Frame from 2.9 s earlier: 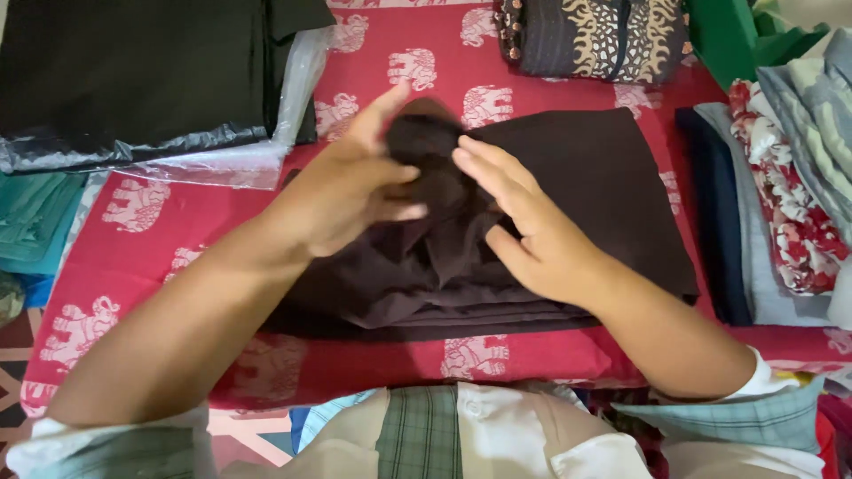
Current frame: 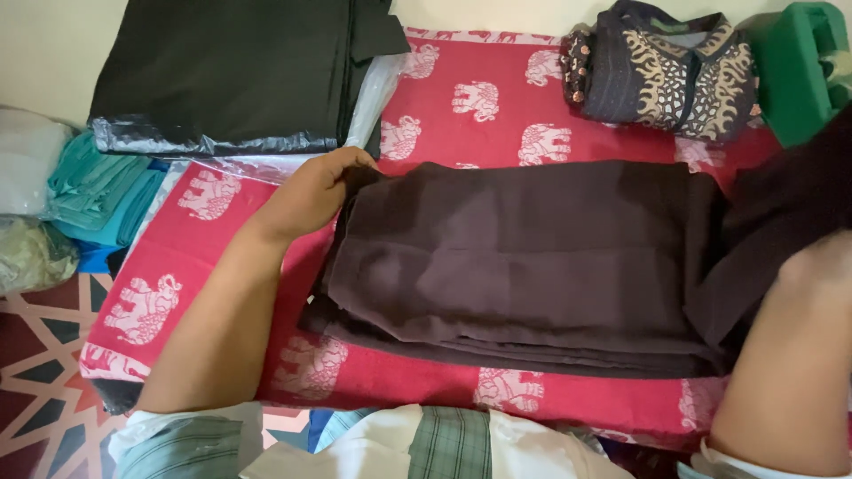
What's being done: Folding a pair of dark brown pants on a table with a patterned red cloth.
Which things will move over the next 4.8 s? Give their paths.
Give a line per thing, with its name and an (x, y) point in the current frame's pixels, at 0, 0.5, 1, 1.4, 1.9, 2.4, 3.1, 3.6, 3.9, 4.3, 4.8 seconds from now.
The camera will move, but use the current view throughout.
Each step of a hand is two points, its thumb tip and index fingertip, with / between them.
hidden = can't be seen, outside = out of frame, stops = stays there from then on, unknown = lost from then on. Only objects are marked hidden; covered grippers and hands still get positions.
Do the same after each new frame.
dark brown pants: (546, 263) (540, 255) (520, 253) (525, 258) (525, 256) (523, 257) (535, 260) (521, 259) (522, 264) (515, 258) (510, 252)
left hand: (346, 190)/(382, 175) (389, 203)/(388, 182) (385, 202)/(381, 178) (351, 213)/(388, 190) (354, 251)/(397, 190) (329, 158)/(345, 150) (427, 222)/(412, 190) (370, 164)/(371, 176) (409, 206)/(399, 176) (355, 157)/(353, 146) (369, 163)/(352, 136)

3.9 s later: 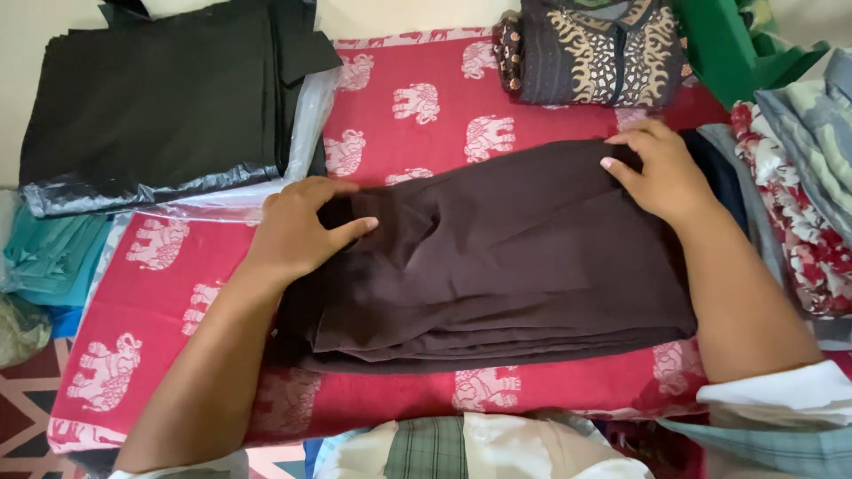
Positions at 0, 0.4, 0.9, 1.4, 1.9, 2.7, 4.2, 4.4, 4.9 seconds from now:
dark brown pants: (490, 259) (483, 254) (476, 250) (468, 251) (474, 253) (468, 244) (479, 249) (477, 245) (482, 255)
left hand: (364, 224)/(349, 195) (302, 184)/(300, 174) (318, 187)/(296, 164) (311, 190)/(306, 174) (315, 196)/(305, 167) (386, 347)/(406, 290) (356, 189)/(355, 163) (365, 173)/(360, 162) (360, 181)/(337, 193)
right hand: (611, 167)/(613, 141) (626, 147)/(628, 143) (479, 257)/(480, 244) (354, 329)/(371, 323) (367, 343)/(351, 323) (652, 315)/(631, 280) (613, 173)/(611, 148) (585, 146)/(583, 136) (595, 142)/(612, 139)

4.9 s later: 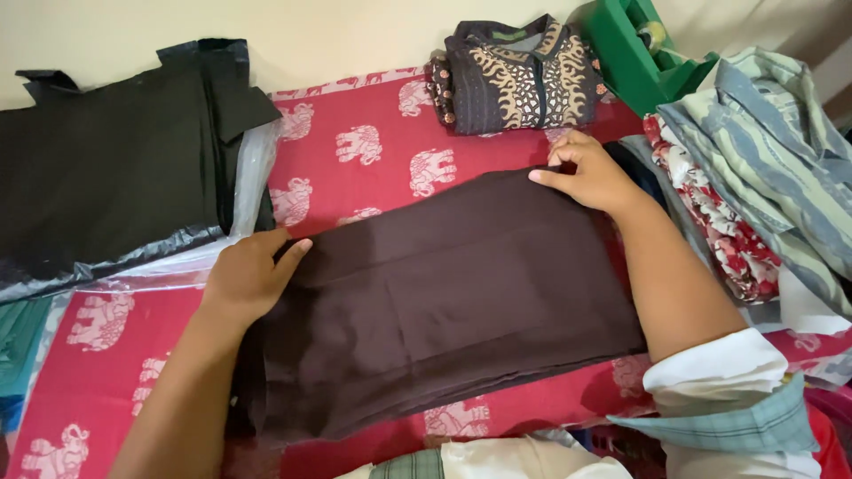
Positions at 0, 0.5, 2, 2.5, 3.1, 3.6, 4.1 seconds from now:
dark brown pants: (442, 303) (436, 304) (436, 304) (436, 304) (439, 306) (436, 303) (410, 227)
left hand: (307, 245)/(284, 260) (339, 273)/(319, 220) (360, 415)/(339, 325) (235, 369)/(203, 313) (267, 297)/(236, 291) (264, 280)/(271, 260) (227, 189)/(211, 143)
right hand: (536, 179)/(552, 174) (502, 205)/(494, 154) (555, 358)/(551, 274) (580, 304)/(586, 228) (516, 228)/(511, 179) (554, 210)/(535, 201) (561, 143)/(547, 116)

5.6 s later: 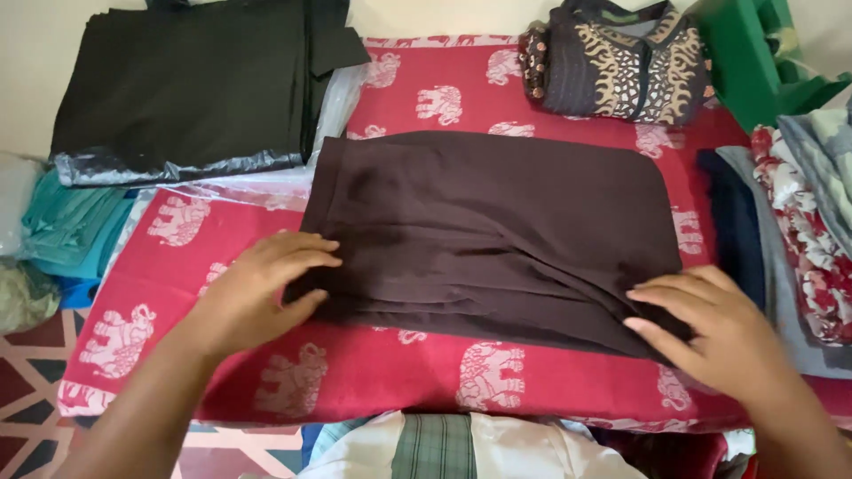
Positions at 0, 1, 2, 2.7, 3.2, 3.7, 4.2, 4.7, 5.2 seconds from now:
dark brown pants: (495, 237) (487, 238) (495, 237) (503, 240) (503, 240) (503, 240) (484, 236) (475, 236) (567, 239)
left hand: (315, 301)/(334, 264) (343, 264)/(352, 235) (414, 214)/(397, 150) (400, 287)/(399, 207) (399, 311)/(399, 216) (409, 315)/(414, 213) (621, 354)/(632, 317) (670, 343)/(670, 358) (818, 350)/(822, 336)
right hand: (633, 333)/(633, 298) (570, 310)/(564, 279) (565, 221)/(581, 169) (535, 301)/(558, 223) (612, 310)/(635, 248) (679, 299)/(705, 258) (652, 185)/(663, 188) (640, 175)/(648, 171) (735, 128)/(734, 117)

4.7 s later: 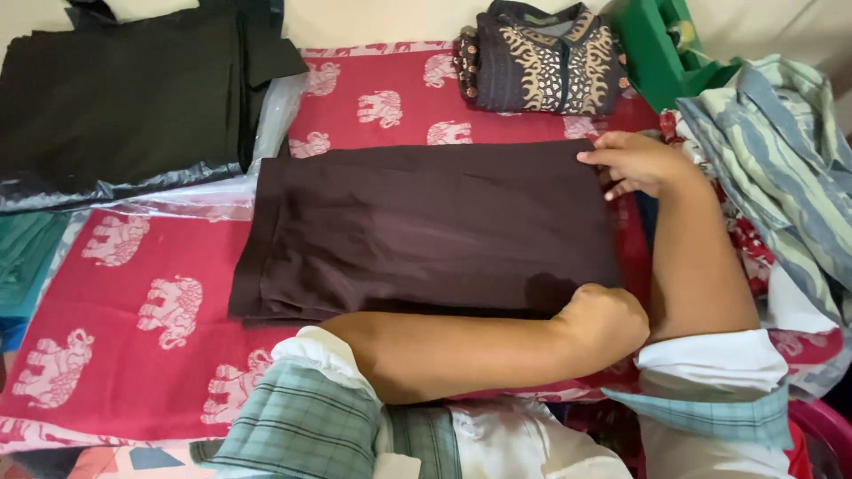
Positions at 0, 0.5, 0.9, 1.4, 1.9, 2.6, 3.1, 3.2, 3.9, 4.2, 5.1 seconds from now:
dark brown pants: (429, 229) (513, 222) (493, 220) (404, 262) (397, 258) (409, 251) stops
left hand: (617, 314)/(618, 327) (733, 301)/(735, 288) (631, 305)/(655, 255) (363, 353)/(344, 328) (311, 335)/(284, 330) (433, 382)/(486, 336) (431, 367)/(473, 288) (394, 275)/(421, 241) (372, 240)/(381, 197) (342, 198)/(345, 172) (347, 199)/(326, 188)
right hand: (578, 160)/(586, 156) (654, 112)/(653, 101) (586, 70)/(581, 66) (347, 140)/(347, 134) (326, 147)/(317, 122) (421, 203)/(397, 167) (451, 142)/(454, 98) (436, 180)/(434, 129) (427, 413)/(372, 387) (474, 348)/(457, 338) (470, 204)/(478, 156)

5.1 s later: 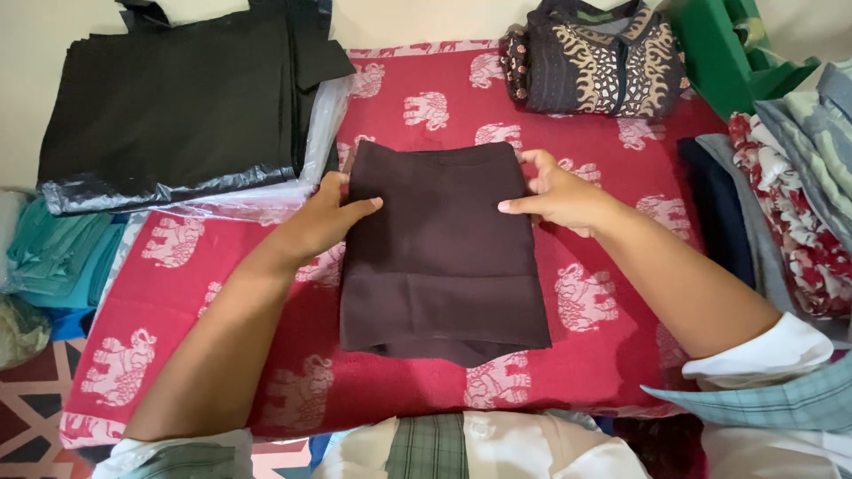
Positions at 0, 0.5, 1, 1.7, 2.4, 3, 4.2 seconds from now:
dark brown pants: (443, 250) (442, 251) (440, 245) (449, 38) (466, 213) (464, 241) (470, 195)
left hand: (381, 200)/(361, 189) (385, 202)/(360, 168) (378, 196)/(348, 161) (358, 24)/outside (373, 270)/(405, 247) (376, 302)/(409, 293) (453, 194)/(448, 129)
right hand: (503, 205)/(512, 156) (501, 210)/(497, 154) (503, 198)/(506, 134) (550, 33)/outside (558, 283)/(522, 237) (572, 302)/(525, 305) (486, 166)/(483, 123)

